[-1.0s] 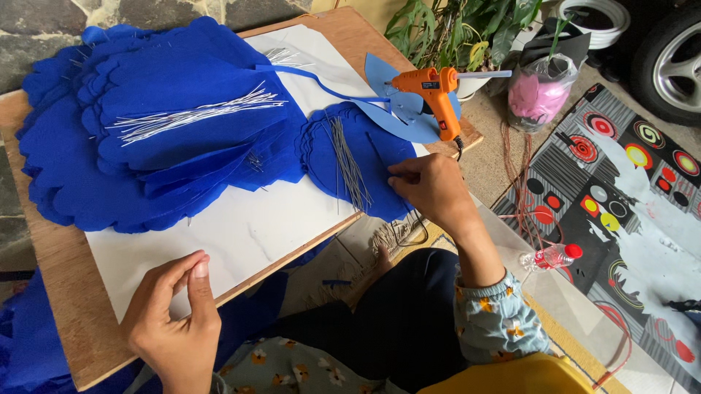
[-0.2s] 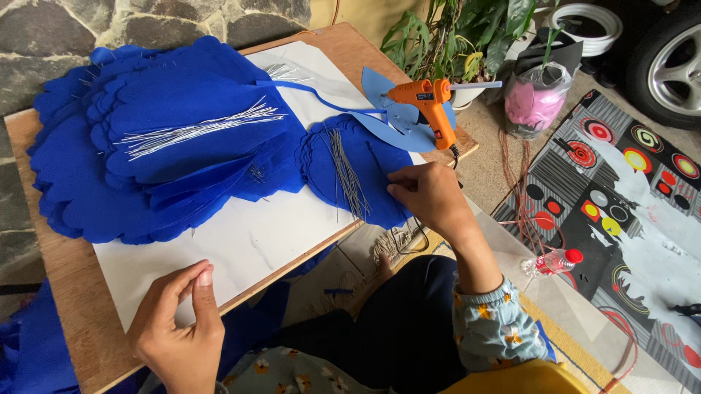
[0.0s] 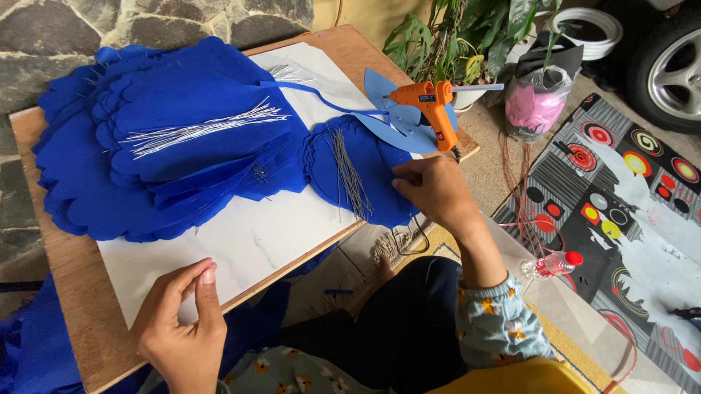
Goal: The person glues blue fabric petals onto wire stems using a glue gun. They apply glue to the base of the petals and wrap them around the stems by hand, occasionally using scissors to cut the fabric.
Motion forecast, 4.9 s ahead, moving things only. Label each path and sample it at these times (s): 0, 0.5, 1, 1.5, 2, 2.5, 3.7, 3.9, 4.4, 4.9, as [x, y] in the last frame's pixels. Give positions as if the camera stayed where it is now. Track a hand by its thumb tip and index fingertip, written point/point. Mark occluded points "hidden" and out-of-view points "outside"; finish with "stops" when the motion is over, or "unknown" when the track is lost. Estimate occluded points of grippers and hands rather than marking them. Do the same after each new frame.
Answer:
right hand: [398, 185]/[394, 173] [411, 155]/[403, 148] [395, 180]/[388, 172] [397, 181]/[390, 169] [400, 184]/[391, 172] [395, 183]/[386, 172] [394, 188]/[384, 178] [392, 186]/[383, 178] [394, 186]/[385, 178] [386, 179]/[386, 175]

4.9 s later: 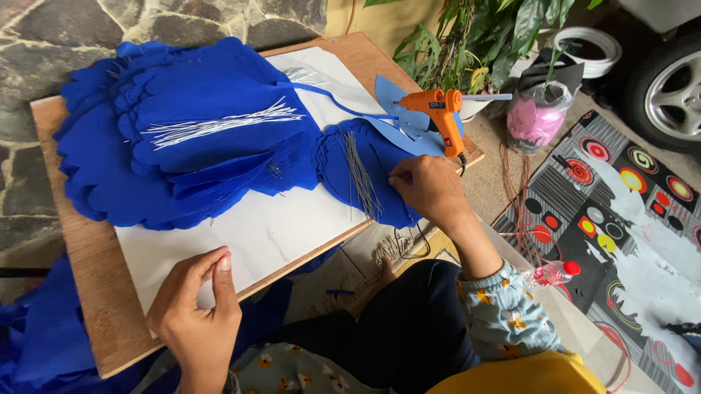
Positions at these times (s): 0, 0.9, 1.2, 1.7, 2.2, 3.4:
left hand: [220, 252]/[225, 251] [212, 272]/[219, 264] [256, 302]/[267, 288] [329, 357]/[330, 344] outside outside
right hand: [394, 180]/[394, 177] [394, 161]/[402, 178] [360, 240]/[356, 247] [328, 351]/[332, 334] outside outside

